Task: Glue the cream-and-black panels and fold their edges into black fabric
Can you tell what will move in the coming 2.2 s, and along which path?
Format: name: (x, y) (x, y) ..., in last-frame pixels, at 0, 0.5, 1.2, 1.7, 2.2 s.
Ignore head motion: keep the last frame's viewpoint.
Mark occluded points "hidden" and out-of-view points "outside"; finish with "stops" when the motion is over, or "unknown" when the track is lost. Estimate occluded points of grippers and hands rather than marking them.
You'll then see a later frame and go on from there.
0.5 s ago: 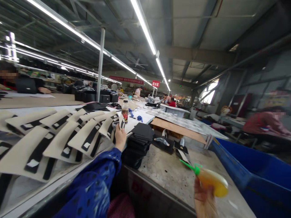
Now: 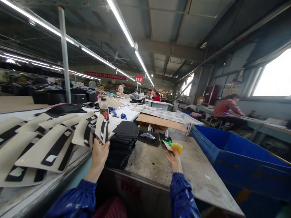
yellow glue bottle with green nozzle: (176, 148) (175, 155) (171, 173) (157, 186) hidden
cream panel with black stripes: (167, 147) (164, 148) (155, 151) (140, 172) (135, 172)

